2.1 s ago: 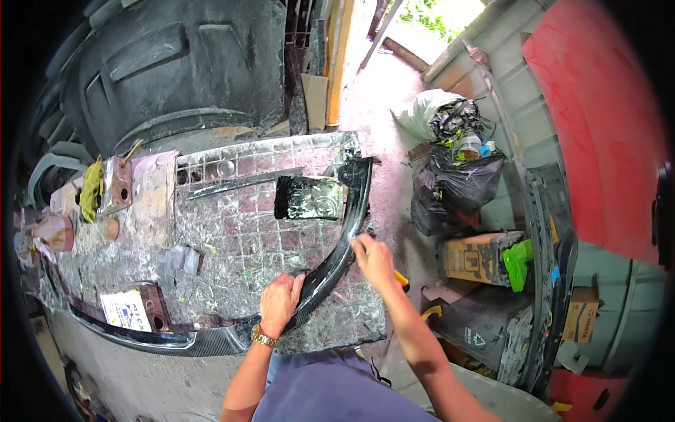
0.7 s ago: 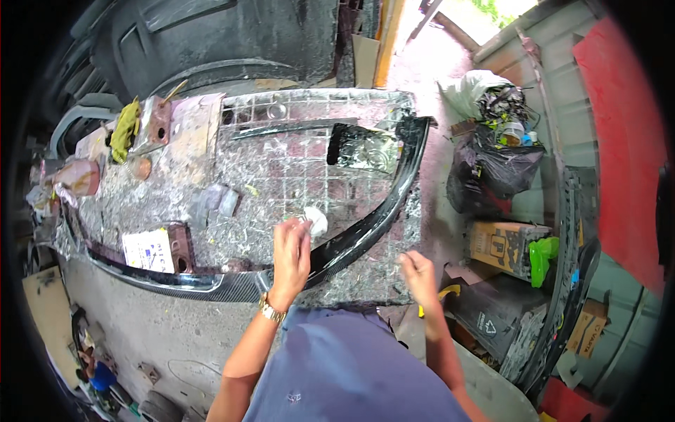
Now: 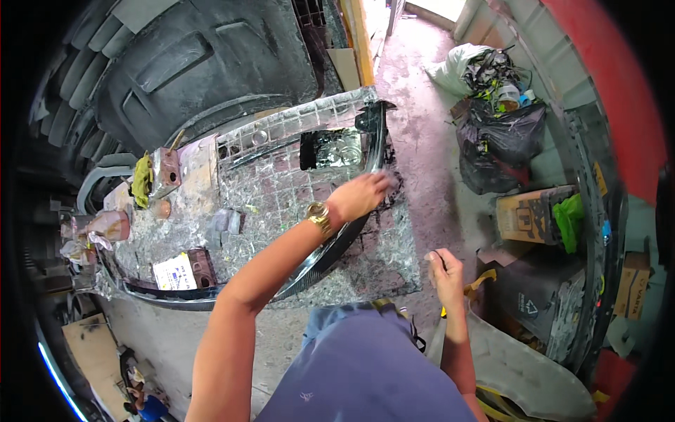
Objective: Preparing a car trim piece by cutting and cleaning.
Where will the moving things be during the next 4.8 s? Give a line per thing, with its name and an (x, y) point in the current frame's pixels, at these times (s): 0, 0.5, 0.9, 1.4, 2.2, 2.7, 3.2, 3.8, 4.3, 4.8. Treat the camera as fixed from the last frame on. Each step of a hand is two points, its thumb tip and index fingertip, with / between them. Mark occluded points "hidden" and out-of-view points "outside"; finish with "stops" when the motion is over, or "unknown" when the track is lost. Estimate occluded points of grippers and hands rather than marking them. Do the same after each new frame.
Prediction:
yellow utility knife: (443, 311) (442, 296) (421, 277) (401, 276) (401, 276) (385, 281) (353, 318) (354, 265) (340, 270) (342, 277)
small white cloth: (389, 180) (308, 278) (309, 282) (310, 287) (322, 308) (342, 305) (333, 329) (332, 362) (331, 357) (316, 323)
left hand: (377, 198)/(383, 186) (293, 303)/(309, 284) (340, 312)/(344, 302) (285, 310)/(283, 303) (320, 302)/(323, 294) (351, 301)/(348, 296) (328, 318)/(332, 318) (311, 355)/(324, 356) (314, 349)/(324, 351) (316, 314)/(320, 314)
right hand: (429, 253)/(426, 261) (410, 245)/(410, 253) (377, 268)/(379, 264) (324, 286)/(321, 277) (347, 293)/(342, 280) (395, 280)/(392, 270) (362, 309)/(356, 306) (359, 259)/(353, 251) (347, 265)/(341, 257) (352, 272)/(344, 264)

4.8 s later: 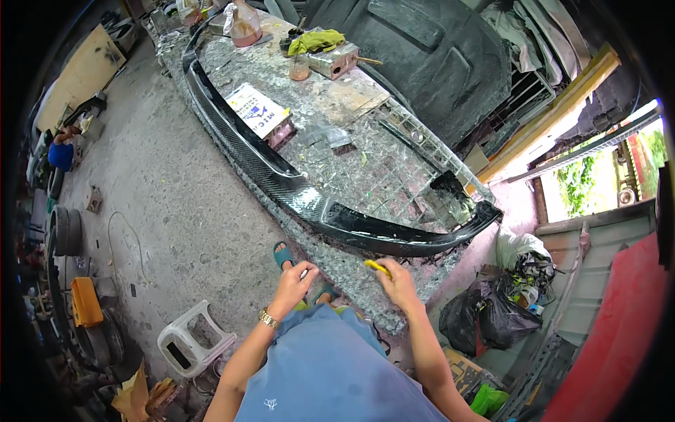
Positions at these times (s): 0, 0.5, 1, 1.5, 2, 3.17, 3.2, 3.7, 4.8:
yellow utility knife: (377, 267) (384, 256) (389, 259) (379, 261) (384, 258) (388, 257) (389, 257) (383, 262) (385, 252)
small white cloth: (305, 274) (298, 282) (296, 283) (295, 284) (330, 279) (346, 271) (346, 271) (347, 274) (324, 275)
left hand: (316, 269)/(315, 272) (310, 276)/(309, 279) (308, 277)/(307, 280) (306, 279)/(306, 282) (335, 277)/(334, 257) (348, 271)/(349, 240) (348, 272)/(349, 240) (347, 275)/(349, 240) (332, 270)/(331, 257)
right hand: (376, 272)/(377, 262) (386, 262)/(387, 253) (390, 263)/(390, 253) (381, 269)/(379, 259) (386, 262)/(386, 252) (390, 262)/(390, 251) (390, 262)/(390, 251) (384, 267)/(382, 256) (390, 259)/(391, 248)

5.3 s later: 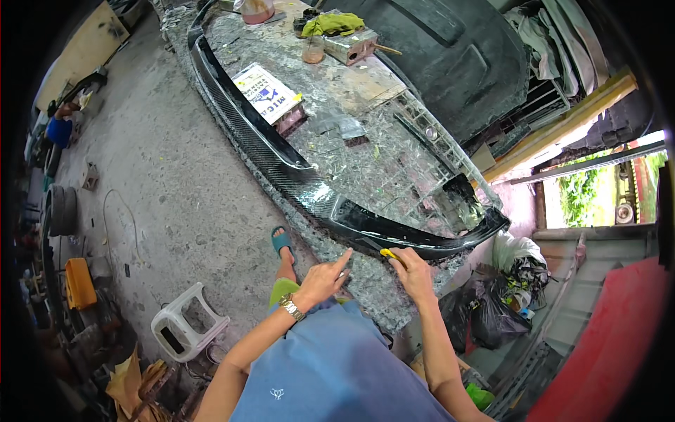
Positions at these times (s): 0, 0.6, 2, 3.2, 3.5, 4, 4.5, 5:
yellow utility knife: (388, 254) (385, 254) (439, 259) (416, 243) (368, 196) (291, 111) (282, 99) (282, 99)
small white cloth: hidden hidden (282, 276) (302, 266) (272, 266) (231, 121) hidden hidden
left hand: (345, 272)/(349, 244) (350, 272)/(353, 241) (288, 269)/(292, 260) (312, 266)/(314, 261) (280, 262)/(281, 257) (234, 124)/(231, 120) (250, 80)/(252, 65) (378, 279)/(400, 280)
right hand: (393, 259)/(394, 248) (390, 260)/(392, 249) (439, 259)/(445, 258) (407, 242)/(418, 227) (363, 198)/(369, 177) (293, 120)/(296, 109) (294, 105)/(320, 91) (418, 289)/(443, 282)

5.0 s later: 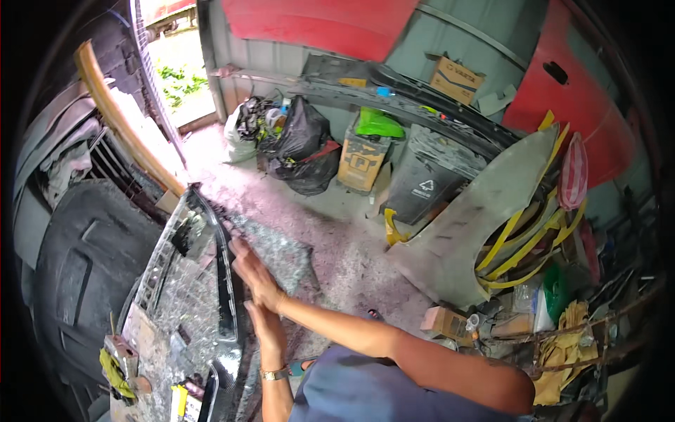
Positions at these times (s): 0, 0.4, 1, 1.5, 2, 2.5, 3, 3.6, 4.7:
flat grey metal blade: hidden hidden hidden hidden hidden hidden (308, 130) (242, 148) (198, 175)
left hand: (238, 307)/(243, 282) (400, 240)/(404, 219) (390, 207)/(384, 208) (324, 230)/(323, 236) (325, 221)/(322, 229) (333, 196)/(331, 203) (308, 132)/(307, 136) (244, 158)/(247, 159) (195, 208)/(187, 201)
right hand: (234, 272)/(227, 250) (404, 237)/(384, 247) (424, 212)/(420, 214) (445, 168)/(444, 168) (405, 115)/(404, 110) (412, 109)/(412, 109) (311, 118)/(310, 123) (249, 136)/(239, 138) (206, 168)/(205, 171)

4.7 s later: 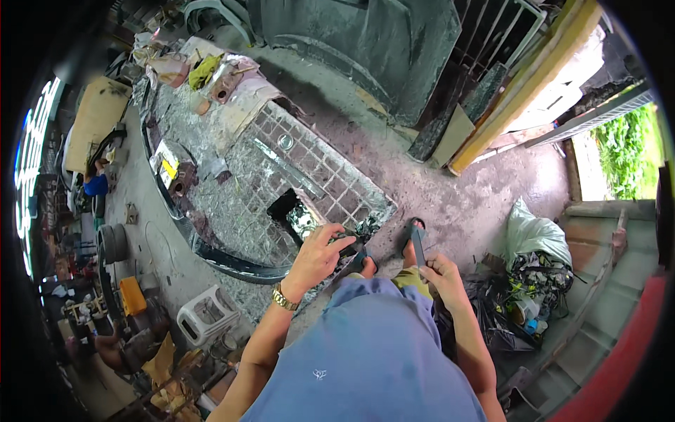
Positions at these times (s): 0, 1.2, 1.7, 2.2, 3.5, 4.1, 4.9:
flat grey metal blade: (418, 247) (401, 218) (382, 215) (388, 243) (410, 257) (387, 207) (329, 236)
left hand: (336, 249)/(351, 237) (364, 265)/(360, 263) (335, 259)/(332, 252) (362, 242)/(365, 235) (331, 233)/(333, 230) (339, 237)/(338, 245) (344, 241)/(338, 247)
right hand: (421, 267)/(421, 261) (412, 227)/(416, 223) (396, 225)/(399, 220) (385, 260)/(391, 247) (422, 255)/(413, 243) (387, 215)/(389, 213) (344, 232)/(337, 232)

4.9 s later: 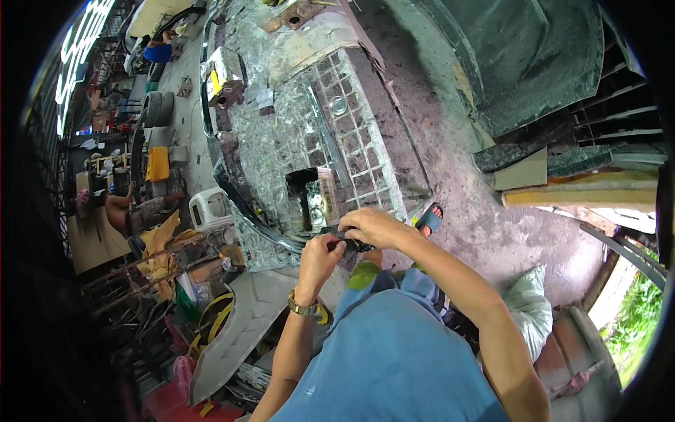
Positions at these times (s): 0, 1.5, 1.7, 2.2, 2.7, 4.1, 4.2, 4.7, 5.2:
flat grey metal blade: (333, 229) (339, 222) (333, 228) (333, 228) (331, 229) (354, 239) stops
left hand: (343, 241)/(337, 240) (335, 229)/(328, 227) (343, 240)/(335, 240) stops
right hand: (348, 234)/(343, 228) (352, 223)/(353, 216) (347, 229)/(348, 222) (344, 232)/(347, 228) (346, 235)/(349, 231) (363, 239)/(362, 233) stops

